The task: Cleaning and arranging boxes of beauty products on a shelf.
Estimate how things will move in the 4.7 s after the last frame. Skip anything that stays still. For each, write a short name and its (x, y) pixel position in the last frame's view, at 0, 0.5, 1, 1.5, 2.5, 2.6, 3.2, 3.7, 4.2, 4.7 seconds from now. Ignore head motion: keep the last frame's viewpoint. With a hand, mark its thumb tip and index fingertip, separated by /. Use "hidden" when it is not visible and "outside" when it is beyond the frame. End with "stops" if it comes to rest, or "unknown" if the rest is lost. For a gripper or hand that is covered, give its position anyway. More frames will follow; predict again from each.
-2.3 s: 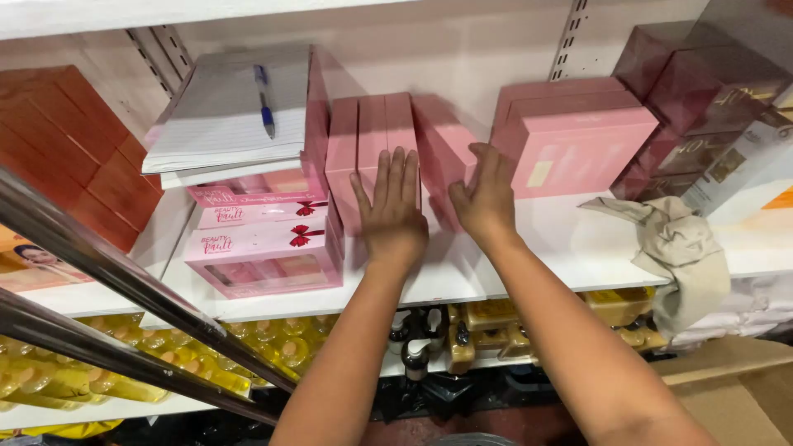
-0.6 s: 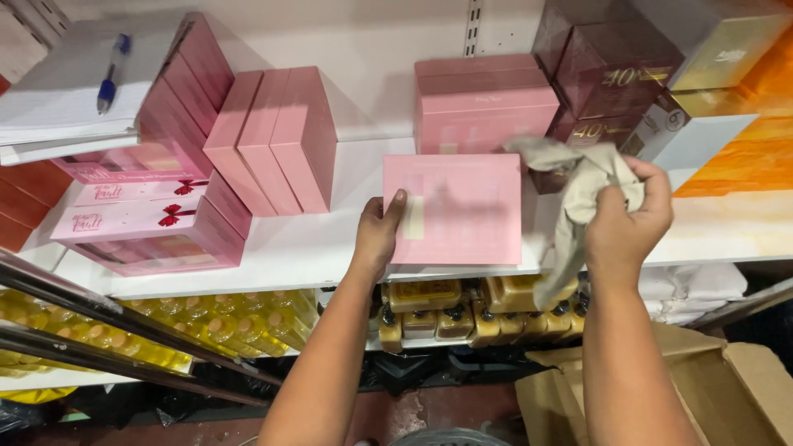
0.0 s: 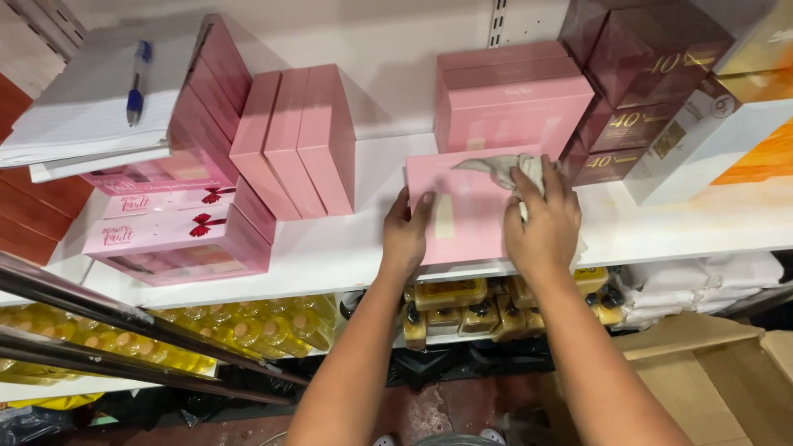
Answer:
pink beauty kit box: (471, 207) (476, 207) (497, 212) (485, 214) (494, 213) (502, 211) (486, 196) (497, 211) (533, 190) (484, 184)
beige cleaning cloth: (527, 180) (494, 196) (463, 182) (554, 211) (486, 196) (458, 187) (477, 236) (574, 243) (631, 202) (519, 225)
left hand: (432, 196)/(411, 190) (439, 208)/(415, 179) (442, 216)/(414, 185) (444, 211)/(414, 187) (435, 213)/(425, 190) (431, 215)/(426, 191) (401, 196)/(422, 192) (441, 211)/(426, 176) (476, 203)/(456, 171) (449, 204)/(478, 193)
right hand: (505, 205)/(503, 175) (496, 220)/(493, 188) (436, 165)/(436, 159) (556, 177)/(572, 162) (470, 198)/(482, 162) (440, 193)/(445, 152) (445, 265)/(432, 243) (563, 198)/(582, 173) (583, 202)/(632, 170) (470, 257)/(516, 219)

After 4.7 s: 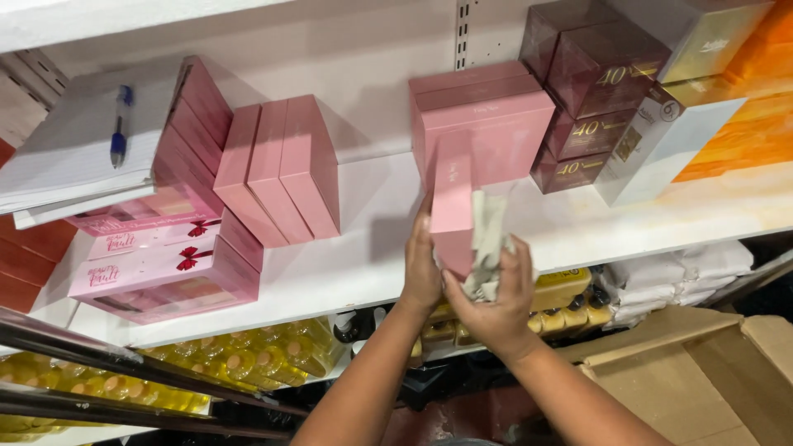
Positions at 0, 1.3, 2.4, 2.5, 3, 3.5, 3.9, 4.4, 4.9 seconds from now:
pink beauty kit box: (454, 204) (440, 210) (522, 196) (536, 192) (503, 209) (471, 185) (476, 170) (489, 164) (493, 164)
beige cleaning cloth: (488, 242) (506, 206) (583, 223) stops
left hand: (423, 226)/(451, 212) (412, 228)/(407, 208) (535, 234)/(491, 164) (538, 229)/(507, 169) (461, 209)/(425, 184) (435, 214)/(399, 196) (448, 197)/(414, 177) (450, 195)/(425, 178) (457, 207)/(425, 175)
right hand: (446, 276)/(485, 236) (499, 195)/(507, 166) (509, 258)/(541, 186) (518, 246)/(554, 188) (567, 210)/(566, 179) (514, 187)/(517, 157) (502, 193)/(530, 170) (515, 208)/(554, 163) (509, 216)/(525, 169)

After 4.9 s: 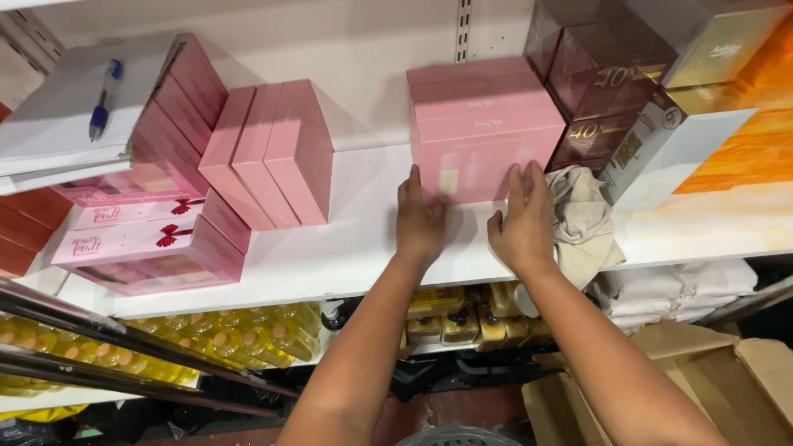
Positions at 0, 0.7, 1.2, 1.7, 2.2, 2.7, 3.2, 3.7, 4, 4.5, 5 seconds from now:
pink beauty kit box: (484, 159) (489, 154) (484, 157) (469, 146) stops
pink beauty kit box: (300, 151) (300, 151) (300, 151) (300, 151) (300, 151) (305, 133) (318, 158) (406, 205) (438, 246) (457, 245) (443, 239)
beige cleaning cloth: (582, 225) (582, 225) (582, 225) (582, 225) (582, 225) (582, 225) (582, 225) (582, 225) (582, 225) (559, 214) (494, 191)
left hand: (443, 202)/(412, 166) (444, 221)/(413, 171) (432, 225)/(399, 173) (306, 226)/(270, 167) (257, 206)/(236, 150) (253, 196)/(243, 154) (249, 208)/(237, 153) (314, 193)/(270, 164) (358, 211)/(372, 215) (393, 207)/(398, 219) (381, 203)/(392, 213)
right hand: (499, 215)/(518, 166) (483, 225)/(511, 168) (465, 236)/(487, 178) (329, 243)/(330, 174) (275, 217)/(247, 160) (262, 191)/(262, 150) (292, 180)/(296, 155) (437, 175)/(444, 163) (486, 191)/(482, 183) (529, 226)/(546, 193) (506, 190)/(491, 173)

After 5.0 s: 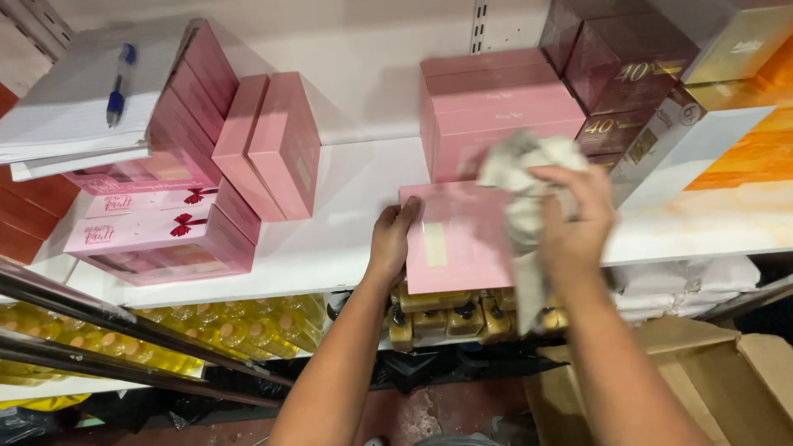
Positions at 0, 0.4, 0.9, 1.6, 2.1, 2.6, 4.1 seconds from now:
pink beauty kit box: (465, 237) (469, 238) (485, 236) (517, 221) (428, 191) (447, 161) (399, 209)
beige cleaning cloth: (527, 192) (463, 205) (413, 216) (435, 182) (525, 205) (439, 301) (324, 237)
left hand: (413, 201)/(419, 210) (408, 204)/(409, 212) (405, 209)/(408, 209) (439, 204)/(428, 179) (337, 178)/(348, 167) (338, 178)/(360, 166) (308, 186)/(345, 193)
right hand: (547, 193)/(534, 176) (450, 233)/(465, 188) (406, 249)/(404, 208) (450, 193)/(439, 162) (533, 203)/(537, 185) (483, 234)/(467, 227) (327, 284)/(318, 239)

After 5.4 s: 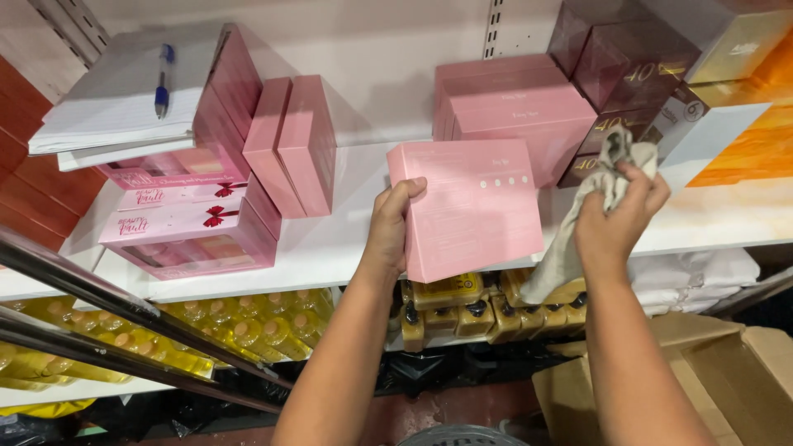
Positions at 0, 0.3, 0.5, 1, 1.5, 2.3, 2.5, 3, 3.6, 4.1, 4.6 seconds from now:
pink beauty kit box: (467, 208) (477, 205) (481, 201) (530, 198) (515, 186) (458, 180) (455, 183) (459, 187) (508, 128) (526, 53) (505, 34)
beige cleaning cloth: (601, 198) (566, 207) (582, 232) stops
left hand: (416, 183)/(438, 182) (429, 181)/(446, 178) (443, 173)/(456, 177) (504, 169)/(503, 162) (438, 177)/(413, 176) (398, 184)/(402, 183) (399, 186)/(403, 188) (405, 189)/(406, 194) (436, 152)/(418, 146) (446, 100)/(427, 83) (444, 61)/(416, 42)
right hand: (600, 193)/(619, 170) (565, 191)/(580, 166) (515, 200)/(539, 173) (517, 234)/(537, 171) (574, 205)/(566, 165) (533, 204)/(529, 169) (531, 208)/(528, 177) (546, 202)/(542, 176) (558, 165)/(572, 131) (564, 107)/(607, 54) (543, 75)/(584, 28)

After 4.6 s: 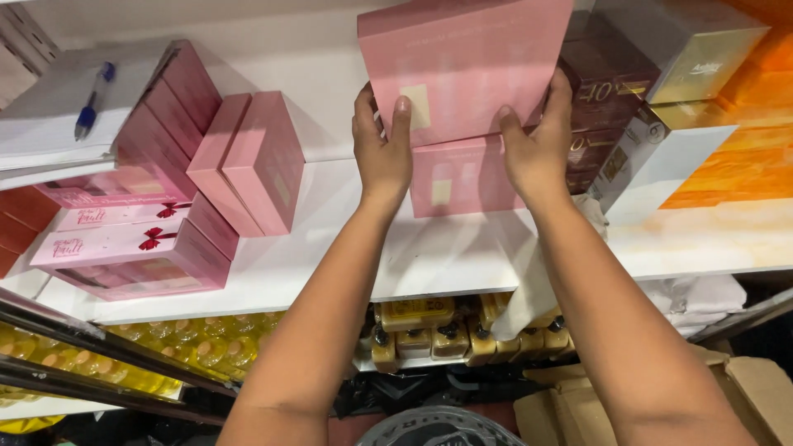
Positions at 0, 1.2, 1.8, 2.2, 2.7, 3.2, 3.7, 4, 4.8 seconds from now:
pink beauty kit box: (465, 72) (477, 48) (488, 37) (488, 35) (487, 38) (484, 22) (483, 18) (489, 16) (489, 16)
left hand: (402, 99)/(377, 79) (420, 70)/(397, 38) (424, 61)/(408, 51) (423, 63)/(413, 56) (425, 69)/(406, 64) (474, 111)/(441, 63) (471, 106)/(444, 68) (468, 96)/(436, 60) (360, 159)/(323, 115)
right hand: (507, 111)/(545, 65) (510, 95)/(543, 37) (504, 101)/(531, 40) (495, 103)/(528, 39) (485, 102)/(516, 47) (475, 106)/(498, 47) (474, 98)/(496, 44) (478, 99)/(485, 49) (370, 165)/(362, 120)

